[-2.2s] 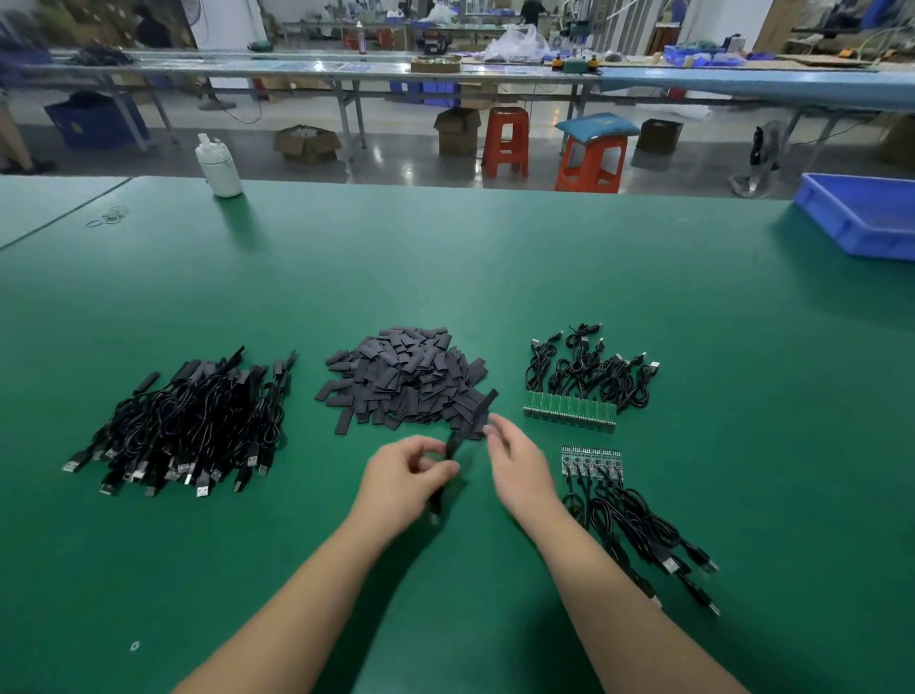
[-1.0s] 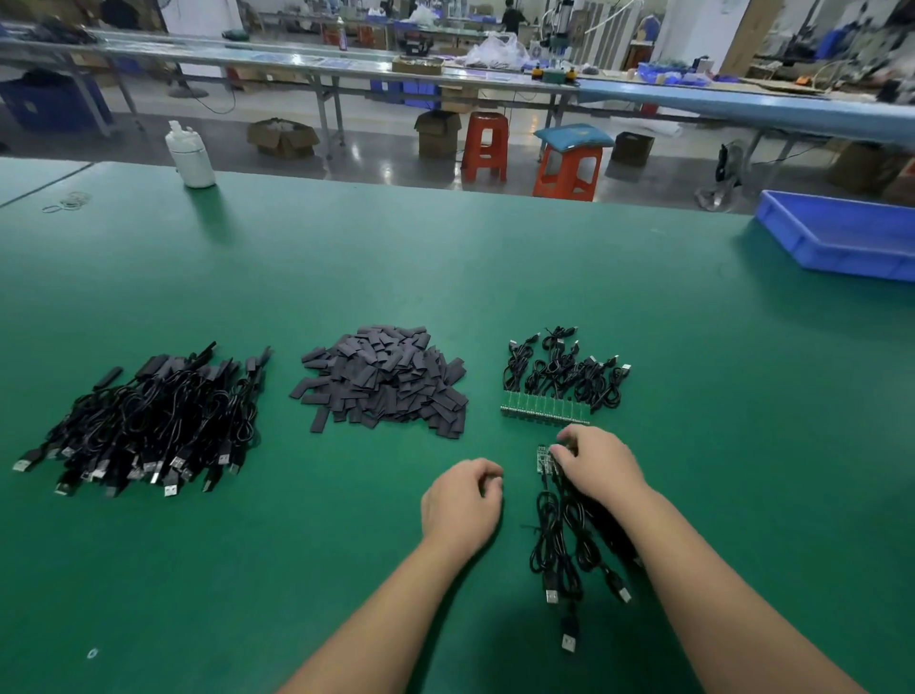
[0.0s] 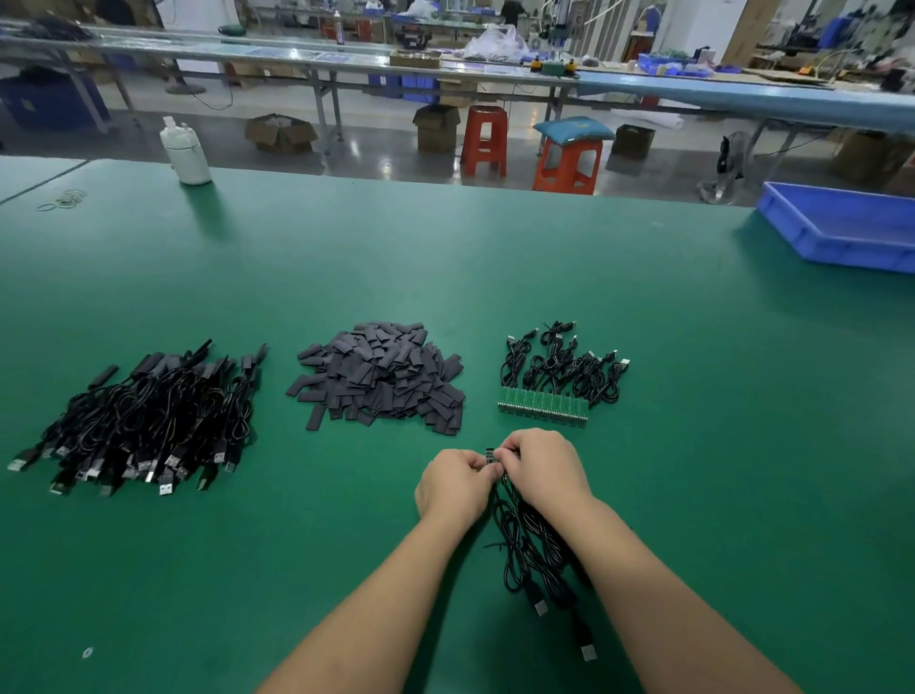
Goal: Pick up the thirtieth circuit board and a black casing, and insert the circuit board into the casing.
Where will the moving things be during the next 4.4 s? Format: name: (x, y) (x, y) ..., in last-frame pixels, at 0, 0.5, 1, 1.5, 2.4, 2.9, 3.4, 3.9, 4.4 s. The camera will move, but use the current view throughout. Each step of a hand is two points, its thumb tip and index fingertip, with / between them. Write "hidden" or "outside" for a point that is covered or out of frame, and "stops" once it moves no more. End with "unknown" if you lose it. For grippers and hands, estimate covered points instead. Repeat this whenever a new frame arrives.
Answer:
circuit board strip with bundled black cables: (530, 532) (527, 538) (576, 520) (591, 511) stops
black USB cable with small circuit board: (509, 529) (508, 532) (477, 519) (480, 529) (513, 539) stops
flat black casing: (316, 416) (316, 416) (316, 416) (316, 416) (373, 463) (376, 473) (390, 470) (400, 472) (392, 477)
left hand: (499, 458)/(487, 475) (497, 457)/(486, 481) (457, 451)/(451, 460) (424, 416)/(417, 442) (370, 463)/(354, 459) (373, 455)/(366, 458) (389, 476)/(385, 466) (401, 470)/(409, 463) (390, 485)/(385, 479)
right hand: (501, 446)/(498, 458) (504, 442)/(504, 452) (536, 424)/(539, 411) (443, 453)/(438, 439) (462, 473)/(453, 464) stops

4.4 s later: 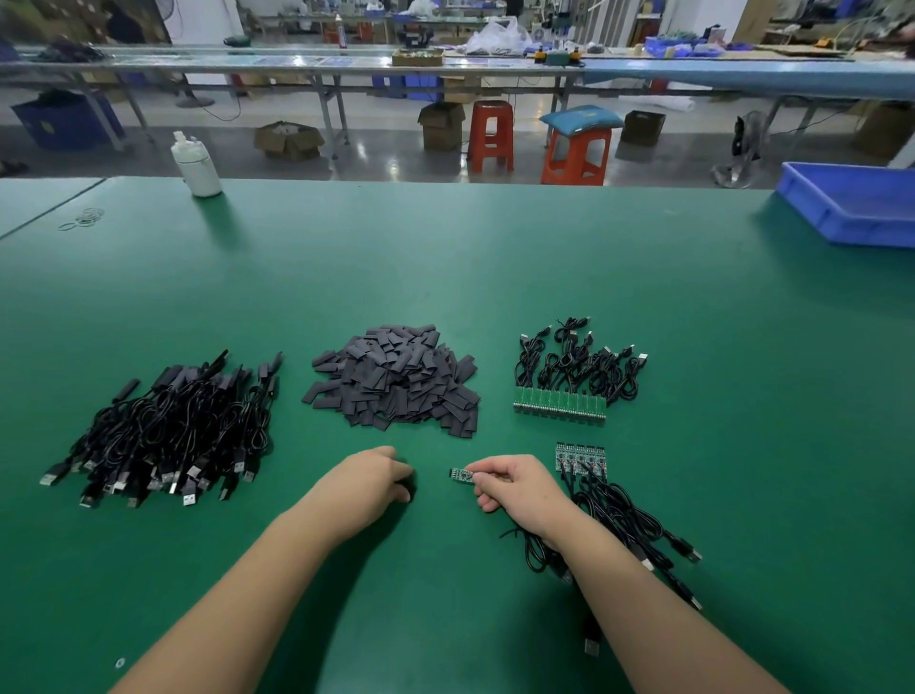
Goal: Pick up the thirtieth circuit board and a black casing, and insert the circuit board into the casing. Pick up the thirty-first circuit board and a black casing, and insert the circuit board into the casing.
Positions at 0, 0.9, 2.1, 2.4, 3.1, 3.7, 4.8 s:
circuit board strip with bundled black cables: (612, 512) (612, 512) (612, 512) (612, 512) (612, 512) (612, 512) (590, 529)
black USB cable with small circuit board: (536, 544) (536, 546) (538, 547) (536, 547) (527, 541) (531, 544) (272, 405)
flat black casing: (409, 482) (438, 478) (462, 482) (463, 478) (470, 475) (474, 474) (298, 343)
left hand: (408, 490)/(402, 484) (444, 481)/(442, 465) (468, 480)/(474, 474) (464, 482)/(469, 476) (467, 473)/(467, 466) (468, 476)/(469, 462) (296, 404)/(283, 406)
right hand: (479, 477)/(467, 469) (478, 479)/(463, 473) (478, 485)/(469, 457) (482, 483)/(467, 461) (480, 476)/(464, 461) (483, 477)/(464, 457) (561, 431)/(551, 427)

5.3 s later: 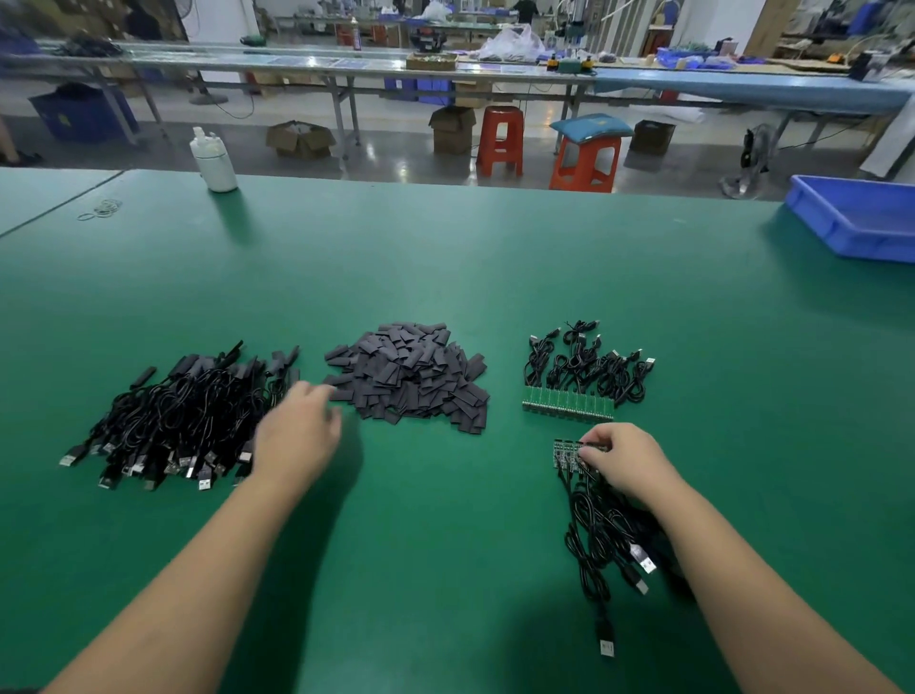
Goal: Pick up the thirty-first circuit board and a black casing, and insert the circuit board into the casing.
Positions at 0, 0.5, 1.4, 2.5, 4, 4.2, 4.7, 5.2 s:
circuit board strip with bundled black cables: (603, 518) (579, 509) (571, 513) (617, 507) (610, 514) stops
black USB cable with small circuit board: (579, 548) (552, 536) (549, 540) (552, 520) (513, 539) (517, 544) stops
flat black casing: hidden hidden hidden hidden (398, 448) (425, 454) (427, 460) (429, 466)
left hand: (338, 407)/(333, 394) (533, 445)/(538, 459) (523, 438)/(528, 454) (505, 432)/(513, 436) (407, 449)/(404, 446) (426, 460)/(426, 463) (397, 470)/(409, 459) (430, 468)/(436, 458)
right hand: (580, 447)/(578, 445) (542, 429)/(537, 432) (536, 428)/(531, 432) (588, 435)/(584, 440) (468, 474)/(456, 464) (474, 472)/(461, 470) stops

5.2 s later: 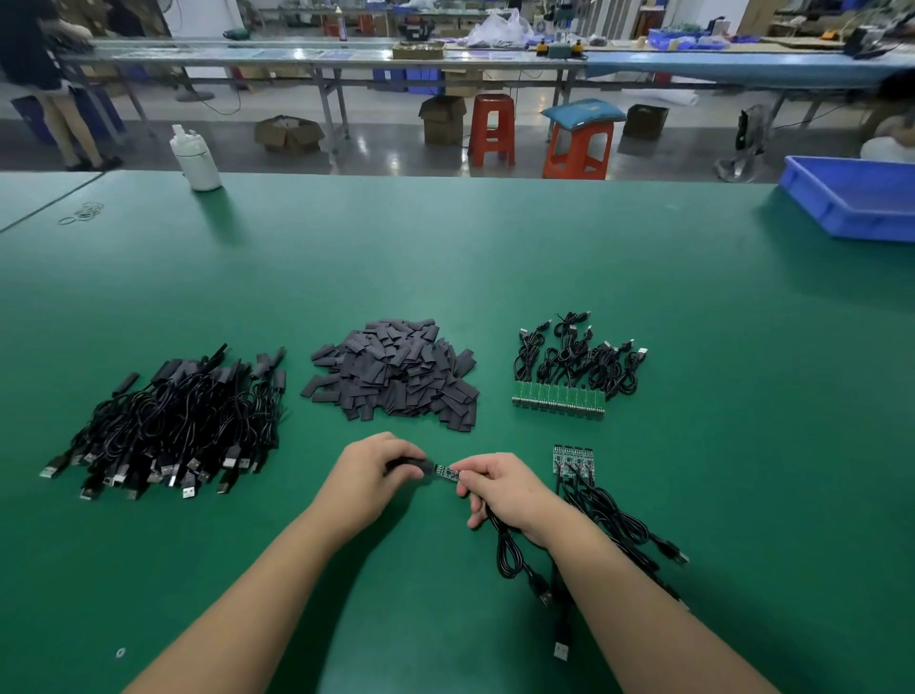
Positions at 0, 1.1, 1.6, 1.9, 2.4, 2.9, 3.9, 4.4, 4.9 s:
flat black casing: (416, 467) (426, 476) (436, 476) (444, 483) (444, 486) (427, 473) (433, 483) (441, 484) (444, 484)
left hand: (417, 469)/(423, 459) (424, 477)/(433, 465) (437, 480)/(446, 471) (440, 486)/(451, 475) (442, 490)/(453, 490) (430, 475)/(438, 465) (428, 482)/(436, 479) (436, 484)/(444, 481) (425, 485)/(447, 474)
right hand: (464, 474)/(448, 469) (461, 477)/(446, 473) (462, 477)/(448, 473) (462, 482)/(450, 456) (458, 485)/(443, 460) (449, 480)/(442, 489) (451, 487)/(449, 508) (451, 484)/(446, 505) (450, 485)/(443, 499)

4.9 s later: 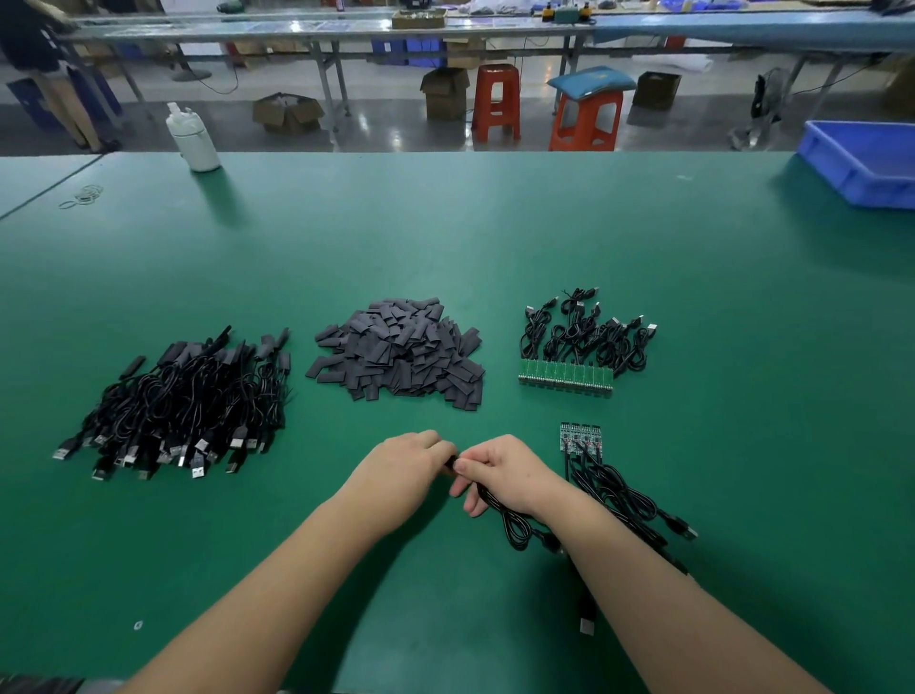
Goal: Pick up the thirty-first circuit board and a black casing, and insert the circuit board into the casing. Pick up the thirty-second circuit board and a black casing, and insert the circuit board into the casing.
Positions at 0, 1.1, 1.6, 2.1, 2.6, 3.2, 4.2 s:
circuit board strip with bundled black cables: (608, 488) (608, 488) (608, 488) (608, 488) (596, 492) (571, 485) (567, 491)
black USB cable with small circuit board: (513, 519) (488, 502) (483, 498) (478, 438) (270, 376) hidden hidden
flat black casing: (450, 462) (442, 425) (444, 422) (492, 354) (301, 332) hidden hidden
black USB cable with small circuit board: hidden hidden hidden hidden (573, 530) (551, 523) (537, 515)
left hand: (431, 463)/(454, 453) (441, 426)/(448, 413) (436, 412)/(446, 398) (467, 452)/(473, 449) (271, 381)/(266, 379) (449, 409)/(449, 392) (508, 422)/(511, 444)
right hand: (457, 463)/(449, 478) (454, 442)/(446, 464) (450, 431)/(433, 449) (483, 372)/(467, 374) (567, 418)/(571, 407) (539, 414)/(536, 411) (544, 411)/(536, 418)

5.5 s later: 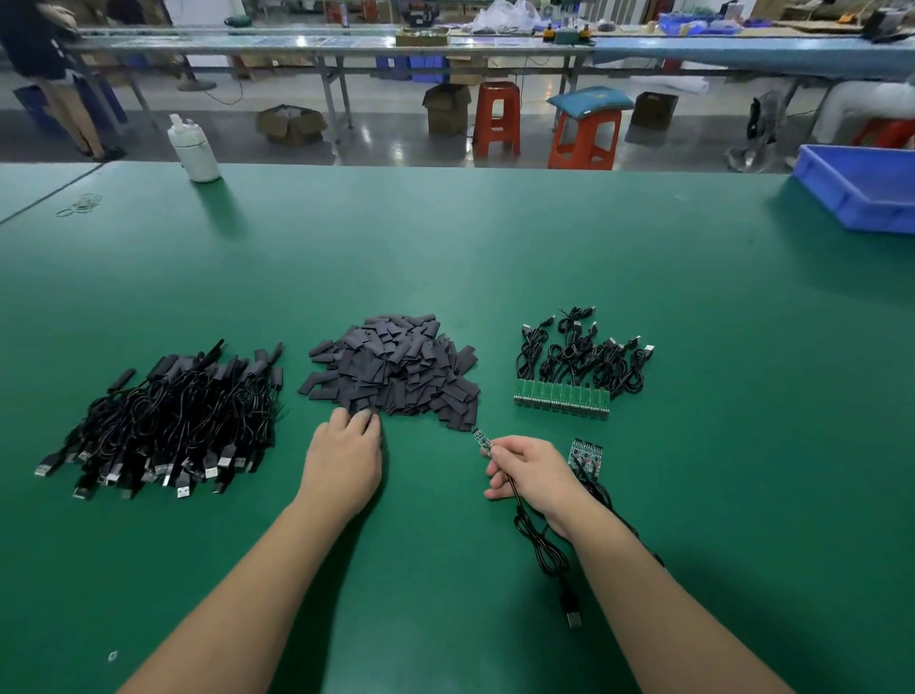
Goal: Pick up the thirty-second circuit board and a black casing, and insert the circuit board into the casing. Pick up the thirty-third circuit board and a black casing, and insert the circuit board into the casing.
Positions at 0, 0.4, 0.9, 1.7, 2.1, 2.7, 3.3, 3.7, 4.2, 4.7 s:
black USB cable with small circuit board: (538, 539) (547, 551) (548, 551) (548, 551) (549, 553) (550, 553) (550, 553) (550, 552) (549, 552) (470, 470)
flat black casing: hidden (395, 449) (428, 469) (446, 466) (449, 467) (459, 470) (472, 473) (480, 477) (491, 426) (503, 374)
left hand: (370, 448)/(366, 425) (401, 455)/(391, 442) (424, 464)/(431, 458) (447, 471)/(454, 458) (451, 472)/(457, 455) (456, 474)/(464, 456) (468, 474)/(477, 469) (478, 475)/(491, 464) (463, 478)/(487, 438) (485, 467)/(485, 451)
right hand: (493, 450)/(480, 454) (481, 464)/(468, 456) (483, 466)/(467, 460) (487, 462)/(474, 460) (488, 465)/(473, 462) (483, 468)/(471, 467) (488, 473)/(468, 466) (492, 474)/(469, 464) (487, 471)/(469, 449) (502, 402)/(495, 393)

